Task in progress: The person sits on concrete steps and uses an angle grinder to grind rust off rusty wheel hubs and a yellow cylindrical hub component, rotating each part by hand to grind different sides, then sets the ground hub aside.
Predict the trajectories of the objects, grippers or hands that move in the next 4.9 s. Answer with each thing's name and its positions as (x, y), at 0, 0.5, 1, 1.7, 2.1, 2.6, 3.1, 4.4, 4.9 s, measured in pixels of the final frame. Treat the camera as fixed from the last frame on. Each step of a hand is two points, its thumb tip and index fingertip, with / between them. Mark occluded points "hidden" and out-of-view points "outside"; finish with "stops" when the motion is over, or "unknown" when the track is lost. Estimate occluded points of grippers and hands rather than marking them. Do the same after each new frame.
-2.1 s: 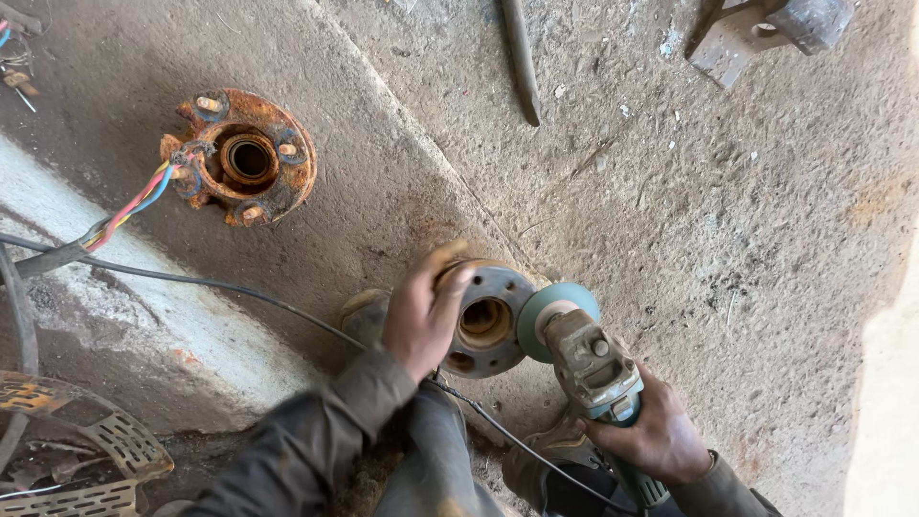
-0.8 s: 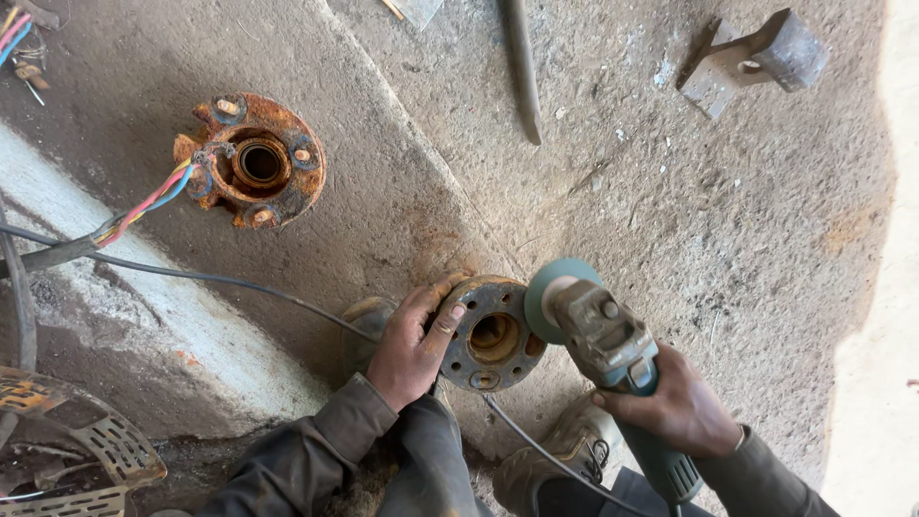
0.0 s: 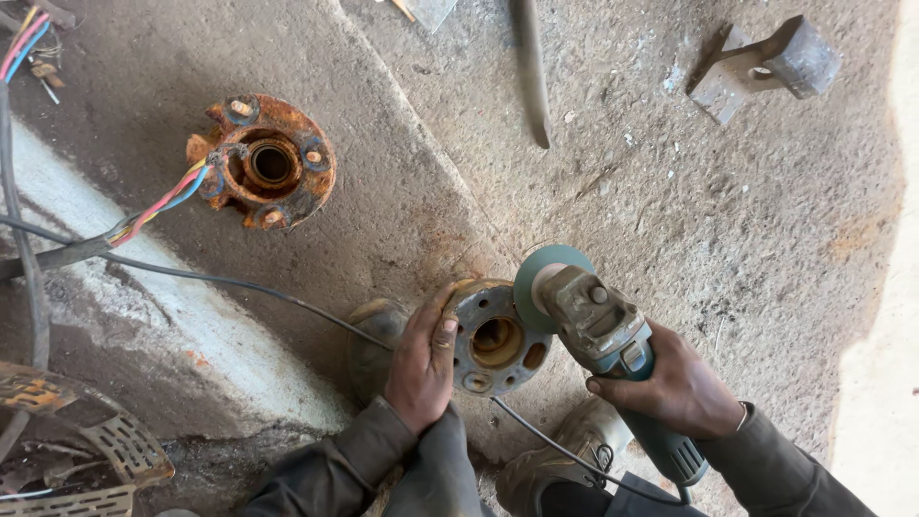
teal angle grinder: (610, 342) (617, 362) (619, 366) (610, 370) (589, 337) (611, 370) (591, 369) (575, 354) (597, 386)
yellow cylindrical hub with grey flange: (495, 336) (486, 336) (479, 334) (463, 330) (461, 330) (456, 330) (452, 328) (435, 322) (448, 323)
left hand: (452, 319)/(450, 283) (458, 294)/(466, 269) (439, 330)/(424, 292) (419, 329)/(409, 295) (421, 310)/(424, 271) (401, 324)/(400, 289) (407, 309)/(409, 277) (402, 274)/(415, 276) (468, 258)/(468, 253)
right hand: (600, 390)/(604, 345) (601, 406)/(597, 354) (604, 412)/(597, 355) (594, 415)/(588, 360) (578, 385)/(581, 339) (592, 414)/(590, 377) (581, 419)/(577, 349) (566, 405)/(560, 341) (586, 436)/(588, 387)

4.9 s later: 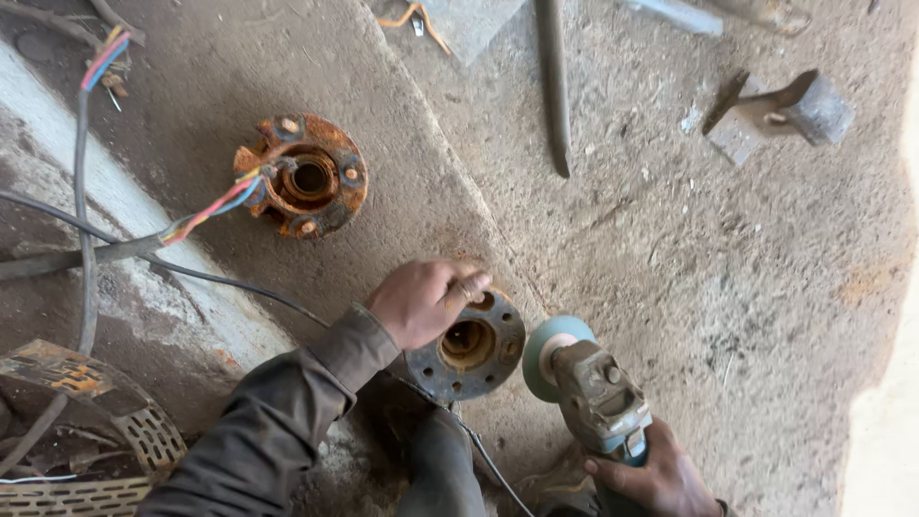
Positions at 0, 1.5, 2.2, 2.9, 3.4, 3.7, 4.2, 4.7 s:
teal angle grinder: (606, 414) (600, 399) (587, 418) (587, 347) (557, 297) (612, 335) (568, 387) (562, 364)
yellow cylindrical hub with grey flange: (465, 340) (458, 338) (449, 330) stops
left hand: (489, 278)/(488, 274) (400, 329)/(410, 295) (387, 295)/(404, 280) (392, 311)/(405, 283) (382, 315)/(400, 283) (376, 297)/(393, 314) (370, 282)/(407, 306) (375, 283)/(417, 286)
right hand: (594, 463)/(596, 414) (593, 450)/(594, 407) (578, 471)/(576, 413) (580, 397)/(583, 359) (542, 349)/(553, 308) (604, 383)/(617, 362) (542, 426)/(573, 364) (531, 411)/(567, 361)

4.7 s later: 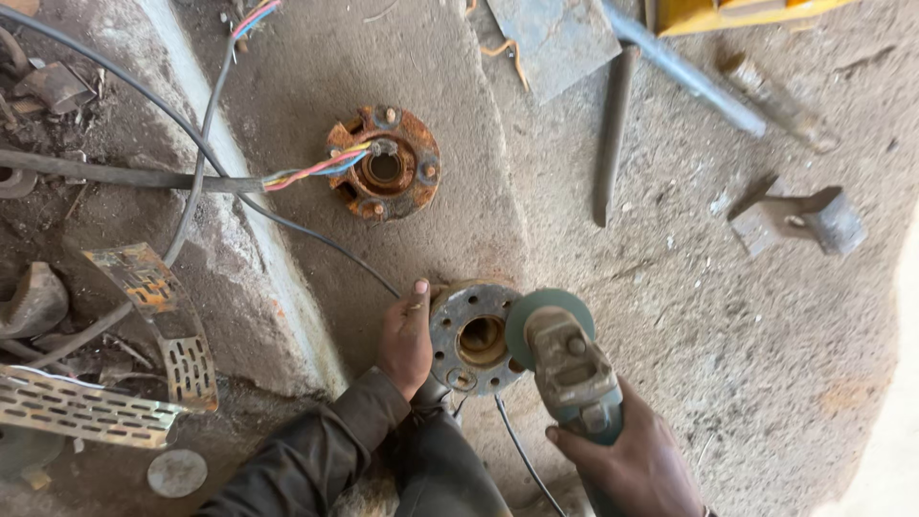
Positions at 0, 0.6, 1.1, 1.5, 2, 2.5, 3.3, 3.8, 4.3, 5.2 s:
teal angle grinder: (580, 392) (593, 383) (553, 366) (537, 366) (542, 350) (524, 379) (508, 396) (541, 374) (545, 379) (508, 424)
left hand: (422, 275)/(453, 289) (427, 275)/(431, 317) (398, 307)/(441, 308) (395, 331)/(440, 331) (399, 325)/(441, 338) (393, 323)/(438, 333) (386, 322)/(436, 330) stops
right hand: (546, 429)/(582, 392) (556, 424)/(592, 374) (516, 406)/(563, 352) (506, 411)/(557, 361) (515, 397)/(560, 361) (503, 422)/(543, 367) (490, 438)/(526, 383) (509, 414)/(556, 370) (513, 418)/(559, 370) (492, 466)/(529, 404)

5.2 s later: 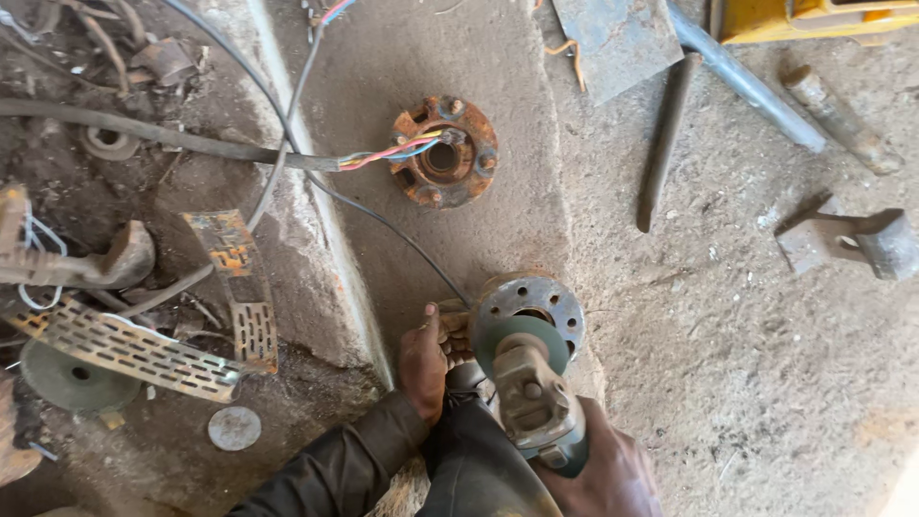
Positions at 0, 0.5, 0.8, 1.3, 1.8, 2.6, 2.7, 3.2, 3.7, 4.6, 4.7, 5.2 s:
teal angle grinder: (543, 416) (549, 427) (558, 439) (570, 434) (541, 433) (546, 436) (553, 444) (554, 445) (565, 446) (609, 414) (607, 417) (608, 408)
left hand: (428, 302)/(473, 318) (428, 302)/(472, 315) (432, 304)/(474, 320) (427, 302)/(465, 309) (428, 302)/(468, 311) (429, 303)/(469, 317) (430, 302)/(469, 317) (428, 300)/(466, 320) (428, 302)/(468, 315) (476, 319)/(478, 283) stops
right hand: (526, 455)/(563, 399) (522, 462)/(570, 405) (532, 478)/(577, 424) (534, 475)/(581, 425) (519, 479)/(571, 423) (522, 479)/(568, 432) (527, 486)/(574, 434) (527, 490)/(575, 437) (535, 486)/(579, 429) (574, 448)/(607, 409) (581, 452)/(602, 419) (572, 439)/(602, 411)

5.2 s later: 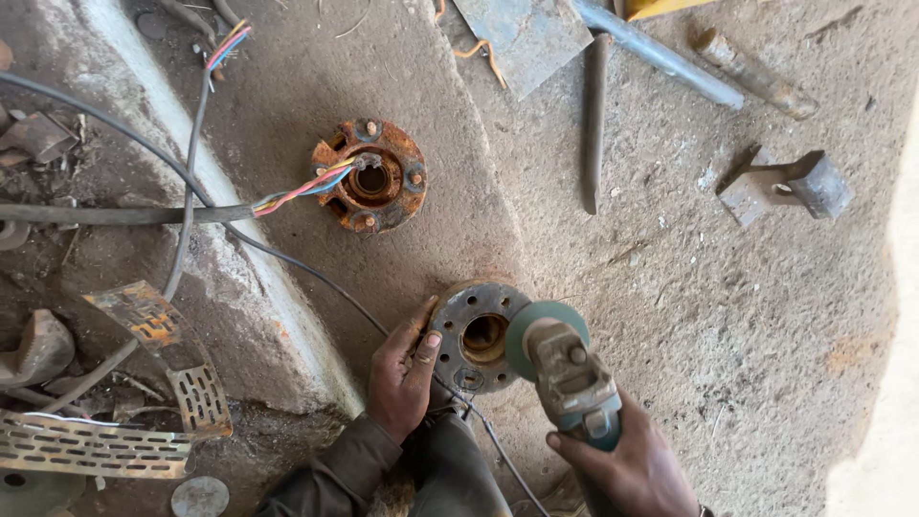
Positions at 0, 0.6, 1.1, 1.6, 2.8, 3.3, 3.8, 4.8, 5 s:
teal angle grinder: (580, 398) (598, 392) (599, 363) (542, 366) (739, 420) (710, 450) (686, 475) (645, 471) (649, 462)
yellow cylindrical hub with grey flange: (481, 336) (484, 335) (484, 335) (475, 337) (488, 335) (579, 182) (578, 196) (565, 212) (565, 212)
rusty wheel hub with studs: (370, 177) (370, 177) (370, 177) (370, 177) (370, 177) (370, 177) (370, 177) (382, 177) (441, 228)
left hand: (433, 336)/(432, 298) (436, 335)/(436, 300) (437, 335)/(438, 300) (416, 330)/(439, 303) (504, 309)/(474, 300) (582, 233)/(600, 213) (572, 231)/(582, 221) (425, 219)/(400, 183) (427, 242)/(426, 230)
right hand: (549, 437)/(577, 401) (571, 434)/(609, 390) (565, 408)/(605, 371) (518, 417)/(554, 357) (626, 442)/(655, 410) unknown

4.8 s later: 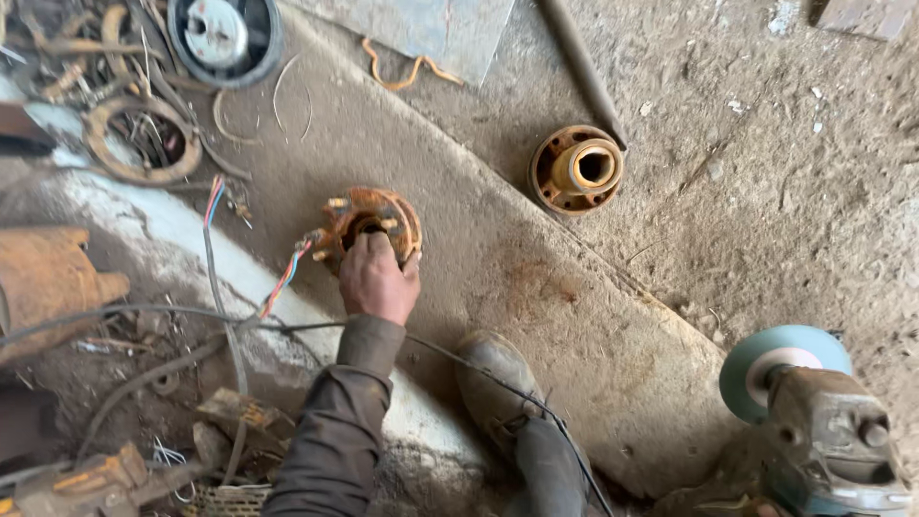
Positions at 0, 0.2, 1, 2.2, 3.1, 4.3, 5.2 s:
teal angle grinder: (821, 434) (823, 421) (650, 410) (641, 355) (624, 273) (613, 276) (628, 289)
rusty wheel hub with studs: (370, 234) (430, 257) (509, 289) stops
left hand: (426, 250)/(388, 231) (414, 277)/(424, 262) (464, 260)/(472, 236) (472, 264)/(479, 246) (472, 263)/(481, 246) (465, 262)/(485, 247) (450, 266)/(457, 231)
right hand: (765, 477)/(810, 431) (751, 456)/(798, 409) (627, 453)/(663, 400) (610, 390)/(639, 347) (599, 312)/(627, 269) (590, 316)/(611, 253) (608, 333)/(629, 279)

